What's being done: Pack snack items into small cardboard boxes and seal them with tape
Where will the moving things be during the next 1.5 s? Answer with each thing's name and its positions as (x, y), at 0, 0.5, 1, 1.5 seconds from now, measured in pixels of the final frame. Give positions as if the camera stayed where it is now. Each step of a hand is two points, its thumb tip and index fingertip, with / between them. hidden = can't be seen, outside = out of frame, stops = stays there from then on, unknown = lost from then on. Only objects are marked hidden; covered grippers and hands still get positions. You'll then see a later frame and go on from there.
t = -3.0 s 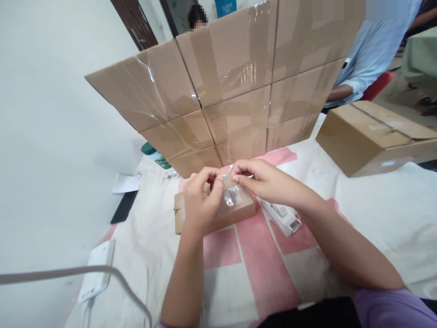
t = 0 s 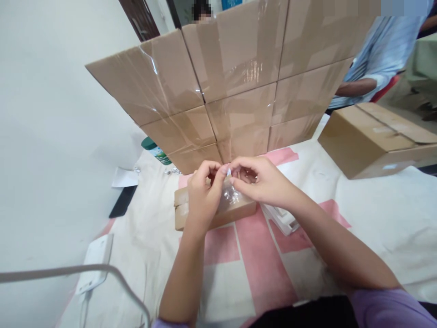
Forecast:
small scrap of clear tape: (229, 171) (262, 149) (255, 161) (253, 164)
left hand: (226, 167)/(224, 174) (219, 164)/(219, 167) (216, 174)/(217, 178) (220, 181)/(220, 191)
right hand: (229, 180)/(229, 181) (267, 151)/(261, 151) (258, 165)/(254, 164) (254, 164)/(252, 166)

